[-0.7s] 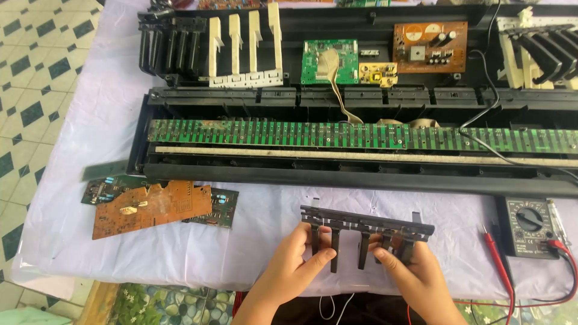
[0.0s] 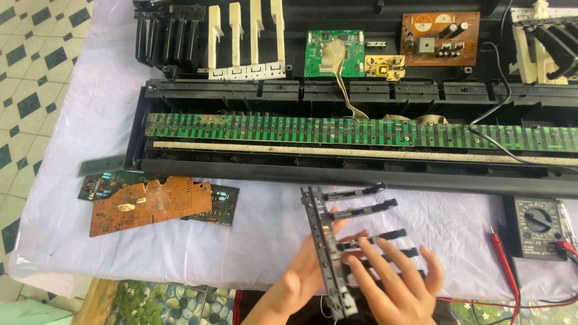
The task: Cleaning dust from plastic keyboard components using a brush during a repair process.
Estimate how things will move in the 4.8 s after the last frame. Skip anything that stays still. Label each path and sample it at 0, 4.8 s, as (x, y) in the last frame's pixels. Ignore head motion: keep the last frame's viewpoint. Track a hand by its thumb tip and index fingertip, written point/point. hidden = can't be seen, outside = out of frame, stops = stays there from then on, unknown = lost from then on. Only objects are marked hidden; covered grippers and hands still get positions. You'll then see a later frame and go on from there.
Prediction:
black plastic five-key cluster: (354, 246) (339, 241)
left hand: (288, 274)/(347, 222) (254, 290)/(250, 300)
right hand: (357, 264)/(349, 259) (386, 223)/(393, 219)

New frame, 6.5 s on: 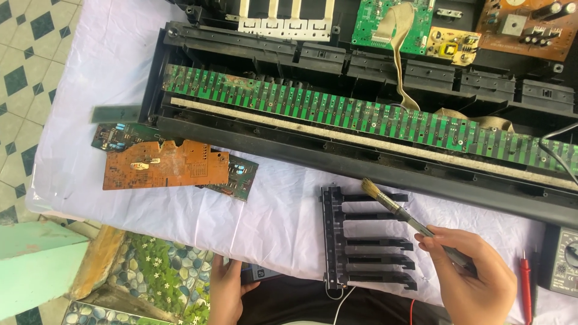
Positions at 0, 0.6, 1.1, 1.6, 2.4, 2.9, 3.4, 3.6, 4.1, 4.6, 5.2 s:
paintbrush with gray-green handle: (416, 224) (421, 226) (425, 228) (426, 229) (428, 236) (426, 237) stops
black smartphone: (260, 273) (249, 267) (245, 264) hidden hidden hidden hidden hidden hidden hidden hidden
left hand: (242, 246)/(232, 237) (228, 252)/(233, 242) (228, 252)/(231, 245) (225, 253)/(233, 246) (239, 252)/(251, 239) (248, 247)/(247, 235) (252, 245)/(253, 232) (253, 245)/(257, 235) (253, 241)/(253, 232) (250, 241)/(254, 233) (229, 247)/(246, 237)
right hand: (426, 237)/(432, 241) (431, 240)/(438, 245) (435, 246)/(444, 249) (435, 246)/(443, 251) (438, 252)/(446, 259) (437, 254)/(443, 261) (439, 255)/(448, 263) stops

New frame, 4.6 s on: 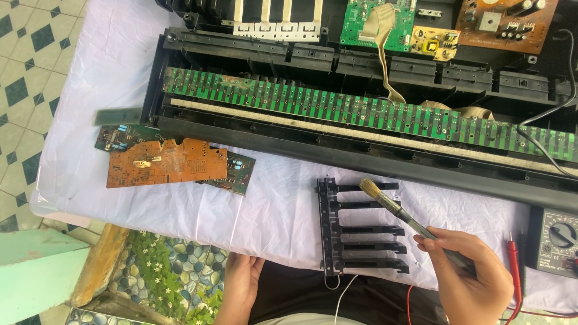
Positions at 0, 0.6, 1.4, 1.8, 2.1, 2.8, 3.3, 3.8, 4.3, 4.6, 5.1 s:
paintbrush with gray-green handle: (415, 224) (416, 225) (414, 226) (414, 226) (416, 226) (414, 227) (416, 226) (411, 230) (372, 240) (348, 228) (365, 254)
left hand: (249, 237)/(252, 230) (228, 243)/(244, 234) (226, 254)/(234, 244) (230, 257)/(231, 249) (230, 256)/(233, 246) (230, 250)/(238, 240) (240, 249)/(245, 238) (248, 249)/(252, 236) (292, 292)/(262, 257) (343, 274)/(328, 238) (340, 272)/(324, 242)
right hand: (425, 241)/(435, 246) (428, 242)/(436, 249) (427, 241)/(437, 248) (425, 240)/(437, 248) (427, 242)/(439, 249) (427, 243)/(437, 250) (430, 245)/(441, 249) (422, 247)/(435, 249) (383, 257)/(387, 256) (361, 256)/(356, 240) (364, 268)/(358, 242)

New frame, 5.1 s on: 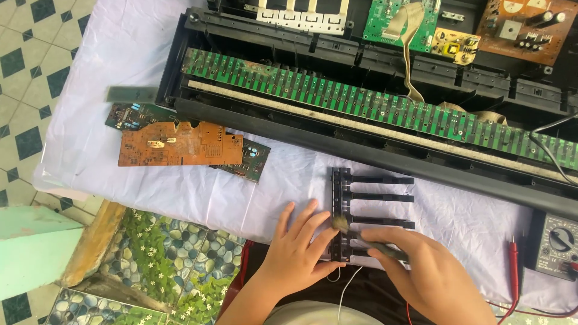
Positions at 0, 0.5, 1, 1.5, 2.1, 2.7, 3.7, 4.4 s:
paintbrush with gray-green handle: (374, 244) (364, 235) (361, 257) (401, 268) (396, 265) (398, 273) (412, 277) (405, 265)
left hand: (347, 261)/(333, 231) (345, 256)/(328, 237) (344, 256)/(323, 242) (345, 257)/(327, 241) (346, 256)/(331, 241) stops
right hand: (372, 258)/(368, 233) (373, 248)/(377, 244) (372, 274)/(373, 270) (419, 268)/(429, 275) (421, 288)/(411, 286) outside/(416, 318) (460, 318)/(429, 316) (439, 304)/(423, 297)

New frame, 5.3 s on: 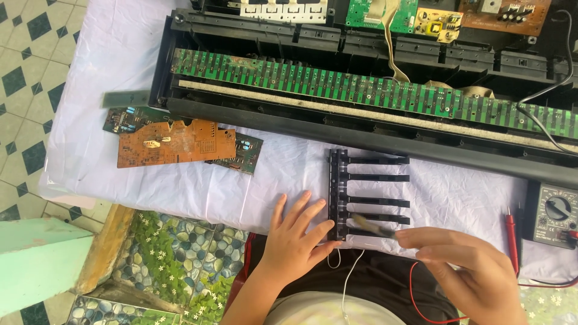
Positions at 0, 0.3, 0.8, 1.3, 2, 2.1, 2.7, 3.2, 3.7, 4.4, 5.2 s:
paintbrush with gray-green handle: (397, 237) (376, 232) (351, 196) (361, 201) stops
black smartphone: hidden hidden hidden hidden hidden hidden hidden (249, 235) (273, 244) stops
left hand: (341, 240)/(330, 225) (342, 239)/(327, 224) (342, 237)/(328, 229) (342, 237)/(326, 227) (256, 228)/(260, 226) (262, 221)/(265, 219) (256, 223)/(258, 223) (259, 230)/(239, 226) (245, 239)/(236, 229) (244, 236)/(239, 228) (253, 237)/(244, 225)
right hand: (429, 256)/(424, 254) (396, 246)/(392, 243) (354, 221)/(345, 206) (374, 232)/(360, 213) (372, 230)/(357, 212) (372, 231)/(356, 213) (370, 233)/(355, 212) (372, 234)/(356, 215) (374, 234)/(356, 219) stops

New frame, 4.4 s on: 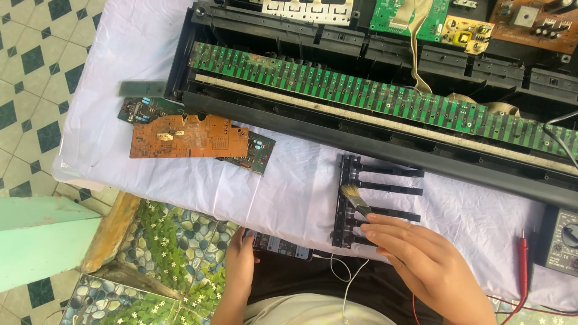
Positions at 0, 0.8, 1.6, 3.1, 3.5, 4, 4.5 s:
left hand: (250, 235)/(245, 225) (259, 237)/(250, 223) (276, 243)/(244, 224) (261, 236)/(247, 225) (253, 237)/(244, 227) (260, 237)/(258, 231) (253, 240)/(247, 229)

